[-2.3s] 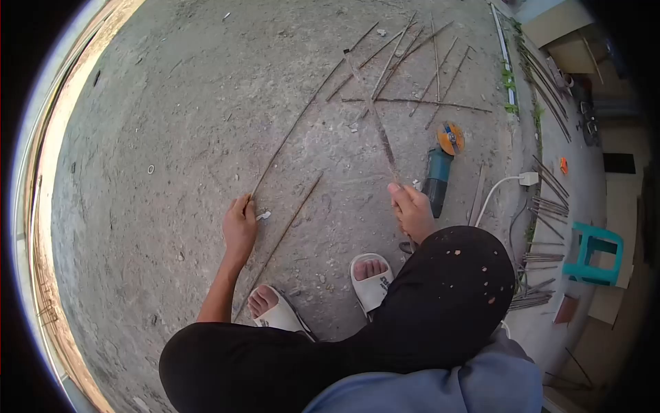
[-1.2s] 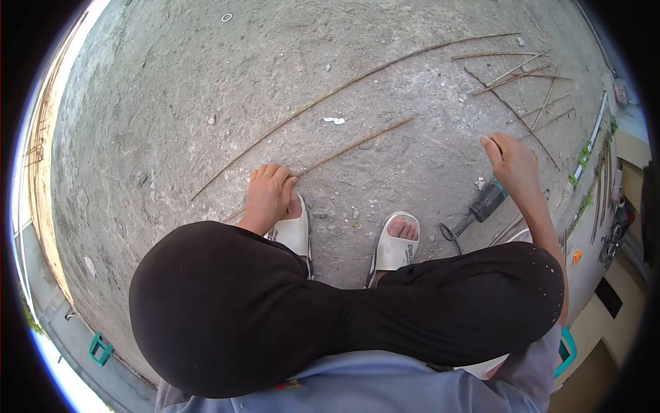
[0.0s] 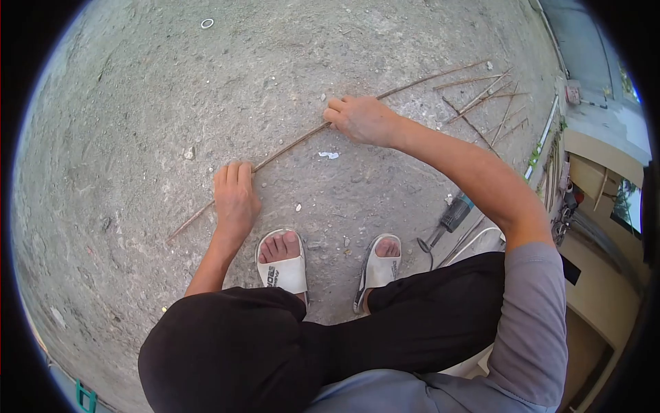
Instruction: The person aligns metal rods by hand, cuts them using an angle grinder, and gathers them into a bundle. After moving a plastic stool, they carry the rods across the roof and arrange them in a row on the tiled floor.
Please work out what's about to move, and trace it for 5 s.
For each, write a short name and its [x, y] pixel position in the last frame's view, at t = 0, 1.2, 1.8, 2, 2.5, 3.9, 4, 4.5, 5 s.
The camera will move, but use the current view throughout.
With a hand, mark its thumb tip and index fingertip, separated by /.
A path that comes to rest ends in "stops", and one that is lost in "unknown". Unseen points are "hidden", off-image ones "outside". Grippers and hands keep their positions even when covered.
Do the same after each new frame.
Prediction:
short rusty metal rod: [270, 159] [276, 102] [278, 102] [280, 100] [277, 101] [288, 104] [289, 103] [294, 101] [306, 94]
long rusty metal rod: [330, 123] [326, 82] [330, 81] [333, 80] [332, 79] [337, 79] [337, 79] [335, 77] [370, 61]
left hand: [251, 178]/[253, 166] [174, 172]/[174, 169] [176, 170]/[177, 165] [175, 170]/[177, 164] [173, 170]/[175, 163] [163, 184]/[162, 182] [163, 185]/[163, 182] [165, 182]/[167, 184] [151, 141]/[149, 153]
right hand: [342, 125]/[337, 116] [355, 73]/[354, 70] [358, 73]/[348, 70] [360, 74]/[348, 71] [359, 79]/[347, 72] [342, 94]/[338, 88] [343, 94]/[339, 88] [343, 94]/[340, 87] [549, 147]/[549, 141]

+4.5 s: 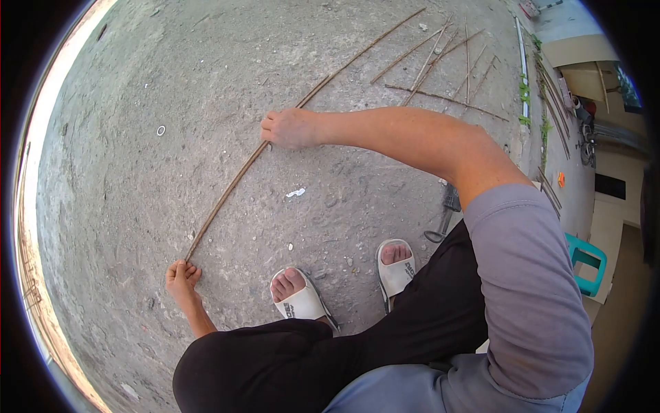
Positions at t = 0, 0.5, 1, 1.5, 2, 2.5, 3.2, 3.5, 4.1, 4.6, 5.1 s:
teal angle grinder: [452, 197] [452, 197] [465, 167] [483, 151] [490, 148] [491, 151] [478, 137] [469, 128] [389, 86] [376, 84] [373, 84]
long rusty metal rod: [287, 119] [302, 91] stops
left hand: [180, 260]/[182, 261] [154, 236]/[157, 243] [408, 126]/[388, 120] [490, 176]/[471, 180] [509, 184]/[486, 175] [504, 187]/[486, 186] [482, 178]/[457, 165] [463, 160]/[443, 149] [294, 115]/[290, 112] [292, 117]/[289, 117] [292, 117]/[289, 118]
right hand: [279, 138]/[274, 134] [479, 70]/[479, 63] [459, 169]/[471, 174] [492, 158]/[481, 159] [509, 143]/[490, 138] [512, 152]/[484, 137] [484, 132]/[469, 137] [461, 128]/[460, 126] [390, 97]/[393, 94] [377, 94]/[383, 94] [375, 96]/[380, 96]

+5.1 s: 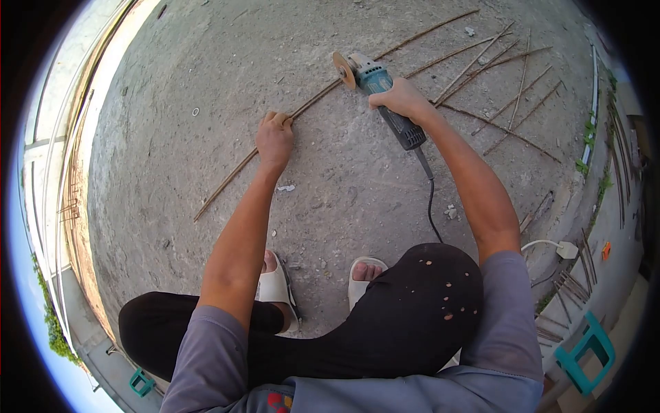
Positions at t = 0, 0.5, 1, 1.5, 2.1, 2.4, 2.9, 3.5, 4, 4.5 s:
teal angle grinder: [383, 91] [381, 91] [381, 92] [381, 92] [384, 89] [412, 70] [413, 77] [411, 77] [408, 78] [396, 86]
short rusty metal rod: [265, 139] [265, 139] [265, 139] [265, 139] [265, 139] [243, 149] stops
long rusty metal rod: [325, 92] [323, 93] [322, 96] [320, 97] [319, 95] [314, 95] [328, 93] [339, 94] [337, 92] [309, 98]
left hand: [289, 119]/[289, 119] [287, 119]/[287, 118] [283, 126]/[280, 127] [283, 126]/[279, 129] [277, 128]/[275, 128] [263, 133]/[260, 133] [300, 114]/[298, 113] [311, 115]/[309, 114] [308, 113]/[308, 112] [268, 131]/[268, 129]
right hand: [374, 105]/[387, 105] [374, 105]/[387, 104] [375, 105]/[388, 104] [375, 104]/[389, 104] [379, 101]/[390, 98] [401, 79]/[411, 78] [404, 89]/[414, 82] [403, 89]/[413, 83] [401, 89]/[410, 84] [388, 97]/[400, 92]

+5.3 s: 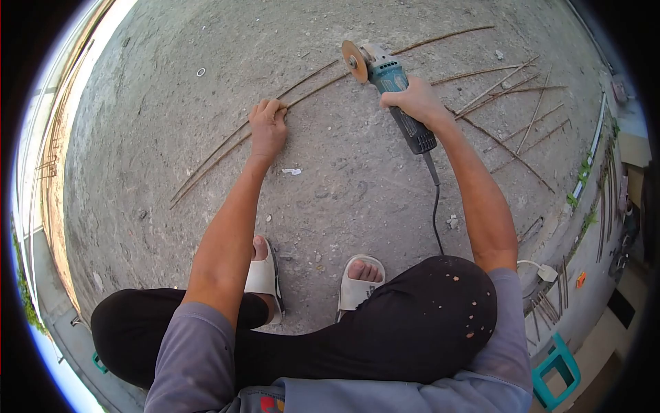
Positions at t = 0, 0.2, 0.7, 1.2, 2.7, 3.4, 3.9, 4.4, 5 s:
teal angle grinder: [396, 92] [391, 90] [388, 87] [381, 87] stops
short rusty metal rod: [247, 122] [246, 122] [236, 125] [229, 126] stops
left hand: [283, 110]/[284, 108] [283, 110]/[283, 109] [257, 106]/[256, 100] [282, 111]/[279, 112] stops
right hand: [386, 104]/[396, 99] [382, 102]/[393, 97] [379, 99]/[391, 94] stops

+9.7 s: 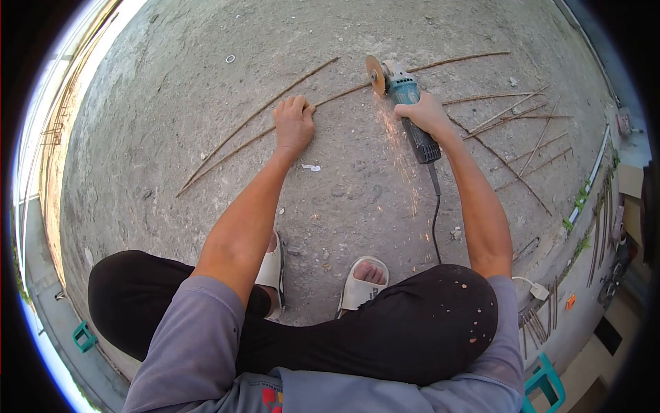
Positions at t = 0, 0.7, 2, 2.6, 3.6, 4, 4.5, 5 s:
teal angle grinder: [408, 102] [416, 103] [485, 191] [480, 198] [467, 206] [473, 214] [464, 213] [470, 207]
long rusty metal rod: [338, 95] [275, 128] [281, 125] [274, 126] [330, 86] [355, 104] [344, 117] [364, 109]
rusty metal rod piece: hidden [455, 59] [396, 85] [358, 109] stops
left hand: [312, 107]/[307, 109] [311, 107]/[307, 108] [345, 107]/[341, 106] [241, 151]/[235, 147] [264, 142]/[263, 140] [326, 125]/[321, 123] stops
right hand: [399, 112]/[410, 114] [408, 113]/[416, 113] [477, 198]/[479, 192] [472, 205]/[474, 198] [458, 212]/[463, 205] [463, 221]/[468, 213] [455, 218]/[460, 212] [460, 214]/[463, 206]

